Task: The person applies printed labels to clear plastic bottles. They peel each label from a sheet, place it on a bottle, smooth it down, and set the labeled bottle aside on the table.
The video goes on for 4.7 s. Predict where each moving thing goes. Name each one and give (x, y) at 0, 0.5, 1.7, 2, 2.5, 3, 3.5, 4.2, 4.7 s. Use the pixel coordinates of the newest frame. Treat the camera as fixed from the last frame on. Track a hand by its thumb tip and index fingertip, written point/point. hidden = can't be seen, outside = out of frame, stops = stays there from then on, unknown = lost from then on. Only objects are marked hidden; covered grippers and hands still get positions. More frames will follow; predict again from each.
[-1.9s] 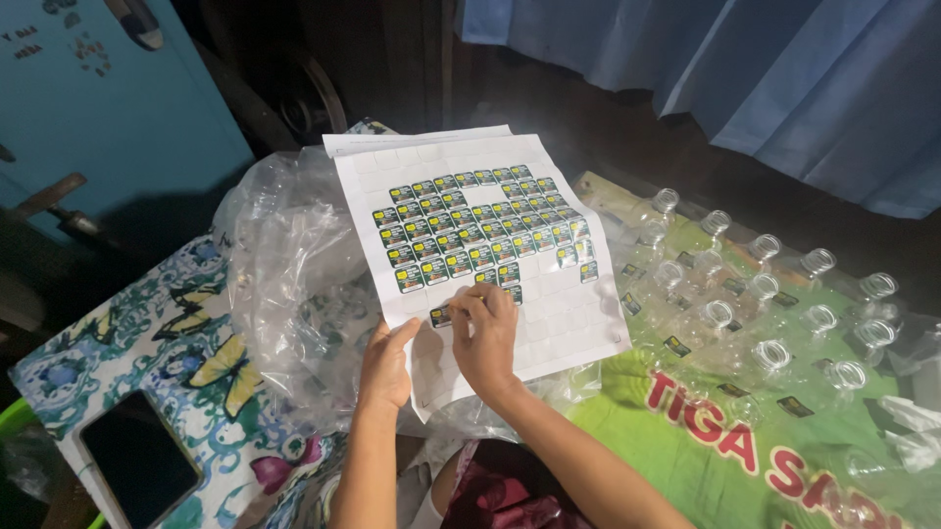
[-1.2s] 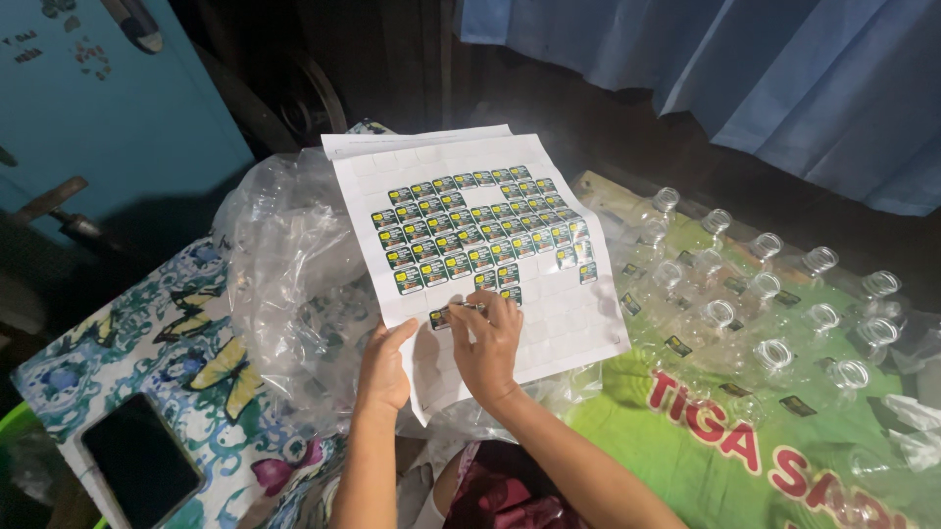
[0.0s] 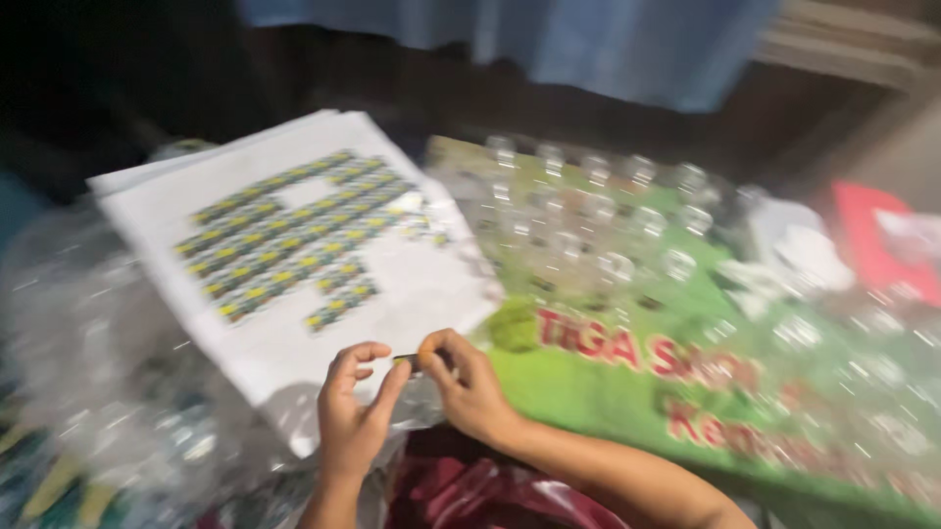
small green and yellow label: (407, 361) (574, 370) hidden hidden (764, 402) (676, 438) (637, 455) (689, 460) (651, 450)
clear plastic bottle: hidden (933, 459) outside outside (722, 442) (657, 462) (652, 454) (660, 458) (668, 464)
left hand: (402, 369)/(384, 354) (562, 379)/(561, 376) (701, 463)/(703, 454) (706, 468)/(708, 458) (693, 445)/(675, 385) (636, 415)/(643, 407) (628, 420)/(626, 397) (632, 426)/(633, 398) (627, 438)/(641, 434)
right hand: (426, 356)/(424, 357) (593, 378)/(604, 367) (854, 453)/outside (857, 451)/outside (681, 463)/(776, 417) (696, 447)/(690, 442) (661, 461)/(655, 453) (708, 457)/(704, 455) (671, 444)/(669, 444)

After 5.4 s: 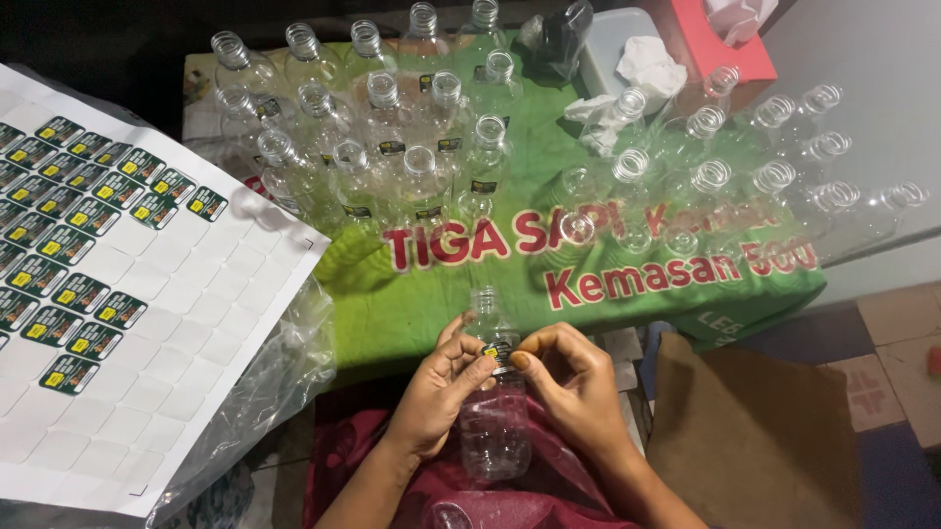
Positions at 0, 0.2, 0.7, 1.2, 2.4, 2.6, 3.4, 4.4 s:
small green and yellow label: (497, 354) (497, 356) (510, 363) (489, 377) (487, 370) stops
left hand: (487, 363)/(491, 359) (490, 368)/(491, 363) (480, 384)/(469, 302) (454, 349)/(465, 316) (463, 353)/(463, 315) (463, 353)/(464, 315) (460, 351)/(463, 318) (453, 352)/(451, 315)
right hand: (520, 358)/(523, 357) (522, 356)/(522, 358) (531, 361)/(526, 364) (509, 378)/(510, 389) (507, 374)/(508, 380) (506, 372)/(506, 380) (508, 371)/(507, 383) (532, 363)/(507, 373)

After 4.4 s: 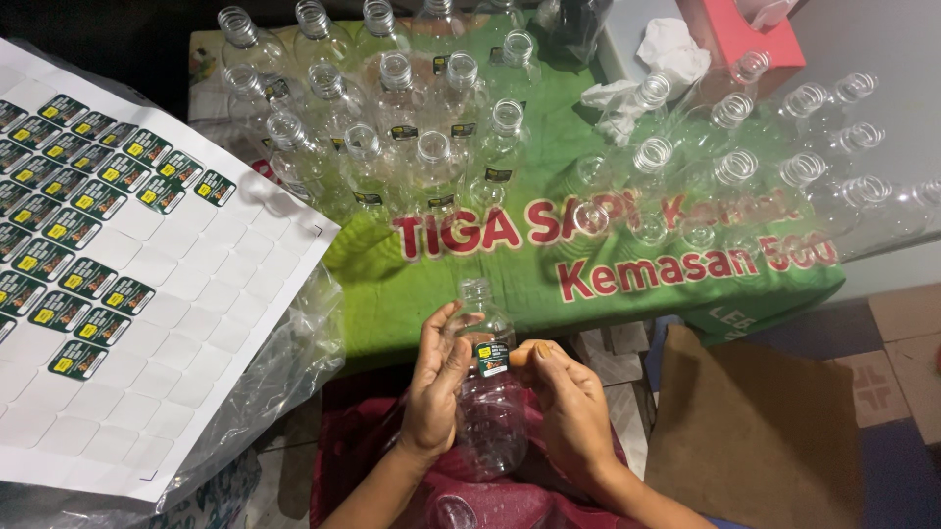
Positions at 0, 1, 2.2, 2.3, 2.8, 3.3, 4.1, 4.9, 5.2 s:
small green and yellow label: (491, 359) (492, 361) (498, 362) (498, 362) (481, 354) (527, 258) (527, 264) (618, 42) (565, 71)
clear plastic bottle: (487, 382) (487, 383) (495, 384) (495, 384) (482, 375) (532, 245) (534, 243) (618, 34) (571, 58)
left hand: (463, 339)/(460, 303) (472, 354)/(461, 302) (476, 373)/(474, 302) (475, 375)/(474, 302) (454, 367)/(457, 295) (444, 276)/(438, 240) (523, 297)/(482, 220) (537, 267)/(516, 221) (540, 263)/(518, 215)
right hand: (542, 353)/(517, 362) (541, 357)/(516, 367) (523, 350)/(529, 328) (523, 355)/(529, 330) (498, 402)/(514, 326) (503, 269)/(554, 217) (538, 273)/(576, 177) outside (588, 23)/(587, 24)

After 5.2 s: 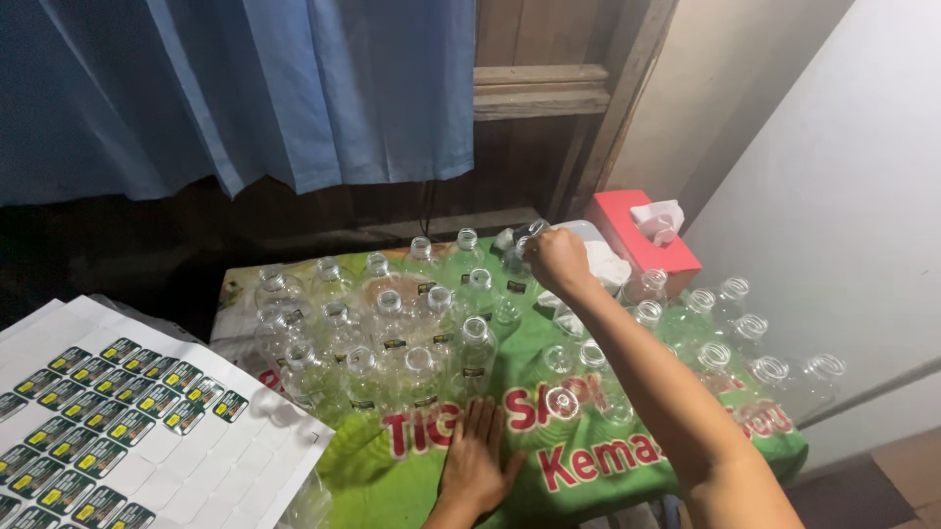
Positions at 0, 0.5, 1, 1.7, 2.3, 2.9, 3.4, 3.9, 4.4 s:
clear plastic bottle: (575, 379) (575, 379) (575, 379) (583, 400) (466, 517) (447, 515) (429, 482) (409, 478) (409, 478)
left hand: (522, 454)/(495, 407) (523, 453)/(495, 405) (522, 458)/(495, 408) (513, 471)/(500, 436) outside/(456, 483) outside/(414, 487) (434, 511)/(392, 461) outside/(363, 476) outside
right hand: (527, 253)/(527, 254) (521, 251)/(509, 247) (524, 242)/(512, 231) (586, 390)/(596, 386) (479, 437)/(488, 407) outside/(454, 468) (424, 515)/(433, 442) (433, 518)/(460, 460) outside

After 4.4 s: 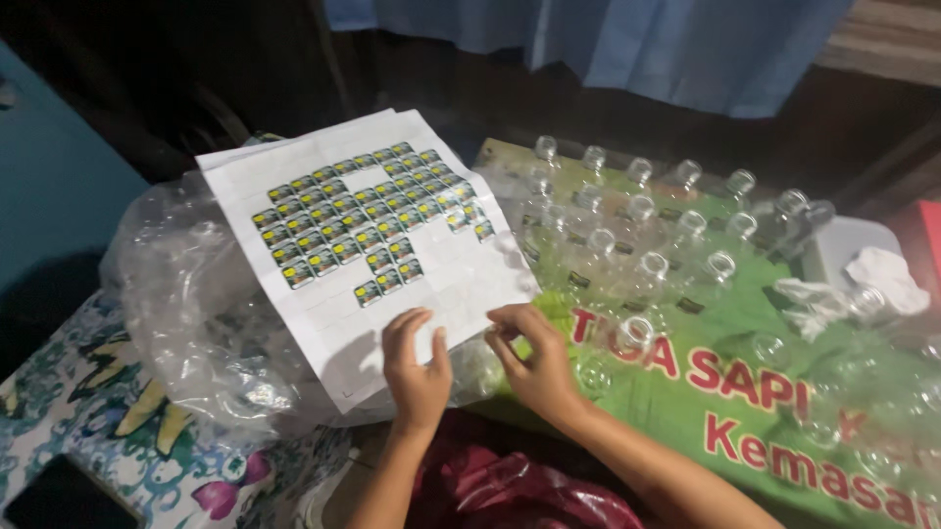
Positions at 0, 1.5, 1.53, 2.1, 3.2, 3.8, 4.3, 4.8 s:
small green and yellow label: (368, 294) (368, 294) (368, 294) (373, 288) (471, 304) (550, 408) (633, 416) (639, 418)
left hand: (440, 331)/(428, 314) (339, 326)/(341, 306) (338, 326)/(341, 305) (340, 326)/(341, 305) (463, 332)/(469, 320) (551, 412)/(552, 408) (603, 393)/(579, 329) (635, 396)/(615, 329)
right hand: (489, 336)/(492, 317) (364, 309)/(367, 296) (364, 309)/(367, 296) (374, 304)/(374, 298) (478, 322)/(477, 309) (574, 413)/(577, 404) (659, 418)/(655, 418) (674, 416)/(665, 415)

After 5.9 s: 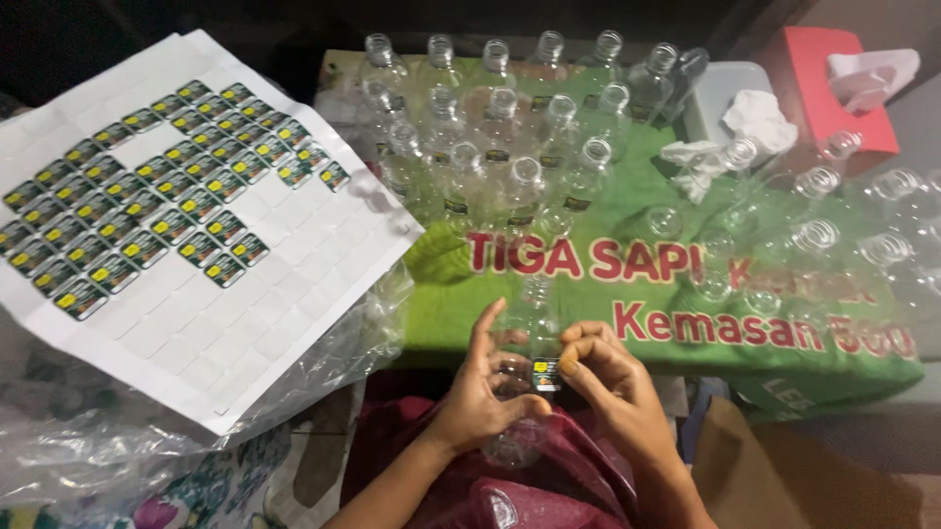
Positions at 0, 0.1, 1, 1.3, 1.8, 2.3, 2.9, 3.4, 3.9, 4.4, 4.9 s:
small green and yellow label: (545, 375) (540, 381) (537, 374) (535, 373) (534, 373) (535, 372) (533, 370) (523, 364) (531, 370) (527, 371) (510, 352)
left hand: (546, 412)/(497, 303) (542, 412)/(494, 301) (525, 377)/(501, 308) (527, 378)/(503, 309) (525, 376)/(502, 309) (519, 367)/(501, 310) (514, 358)/(500, 311) (501, 353)/(486, 305) (511, 359)/(498, 310) (511, 358)/(498, 310) (484, 343)/(477, 300)
right hand: (568, 368)/(564, 371) (563, 377)/(561, 376) (557, 371)/(555, 369) (554, 371)/(552, 366) (553, 370)/(553, 366) (553, 369)/(552, 365) (555, 369)/(553, 366) (581, 350)/(567, 348) (556, 362)/(561, 324) (552, 366)/(560, 327) (535, 405)/(553, 314)

